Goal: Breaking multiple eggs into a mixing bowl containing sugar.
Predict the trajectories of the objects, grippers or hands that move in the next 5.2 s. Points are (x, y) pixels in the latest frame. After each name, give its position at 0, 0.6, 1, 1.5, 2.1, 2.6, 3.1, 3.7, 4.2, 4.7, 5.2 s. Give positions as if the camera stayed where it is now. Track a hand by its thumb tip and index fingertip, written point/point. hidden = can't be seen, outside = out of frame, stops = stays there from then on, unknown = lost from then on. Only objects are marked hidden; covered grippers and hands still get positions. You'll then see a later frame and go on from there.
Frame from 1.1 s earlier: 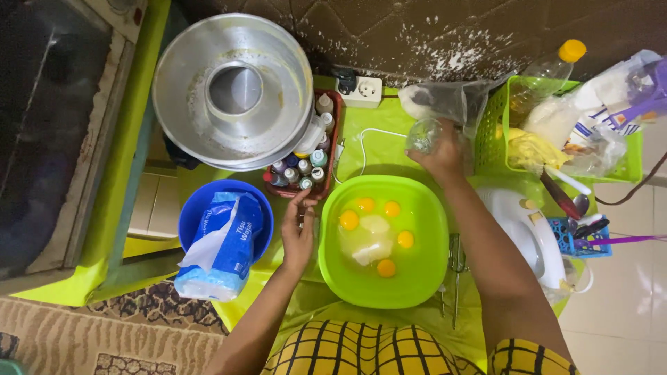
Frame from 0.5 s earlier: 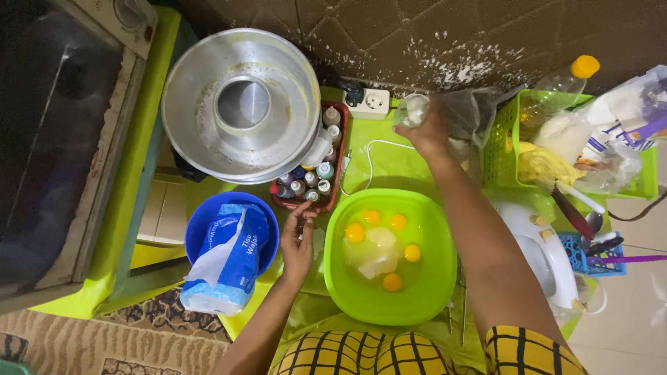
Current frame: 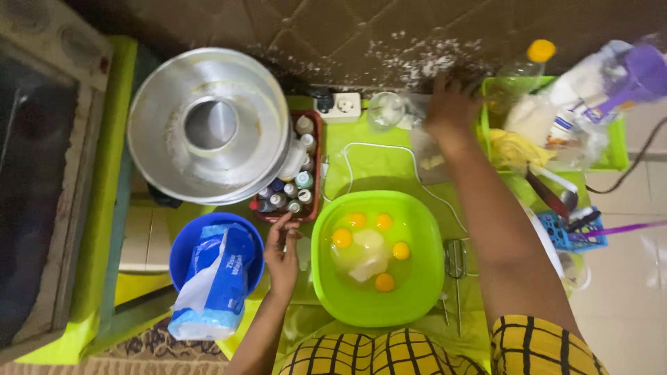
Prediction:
clear drinking glass: (386, 110) (386, 110) (386, 110) (386, 110) (386, 110) (392, 102) (401, 99) stops
clear plastic bag of sugar: (421, 109) (494, 81) (654, 153) (613, 147) (567, 144) stops
white mixer plug with cord: (324, 170) (324, 170) (324, 170) (324, 170) (324, 170) (324, 170) (329, 171) (344, 146) (361, 94) (347, 104) (345, 106)
left hand: (294, 232)/(290, 215) (304, 219)/(302, 202) (305, 220)/(304, 201) (306, 223)/(303, 206) (295, 225)/(295, 208) (286, 230)/(286, 214) (292, 230)/(296, 213) (302, 233)/(303, 216) (318, 230)/(319, 221) stops
right hand: (427, 113)/(444, 71) (541, 62)/(530, 58) outside outside (407, 128)/(416, 90) (389, 118)/(398, 79) (340, 187)/(323, 189) (345, 156)/(340, 146) (364, 78)/(366, 85) (351, 96)/(353, 94) (347, 97)/(351, 95)

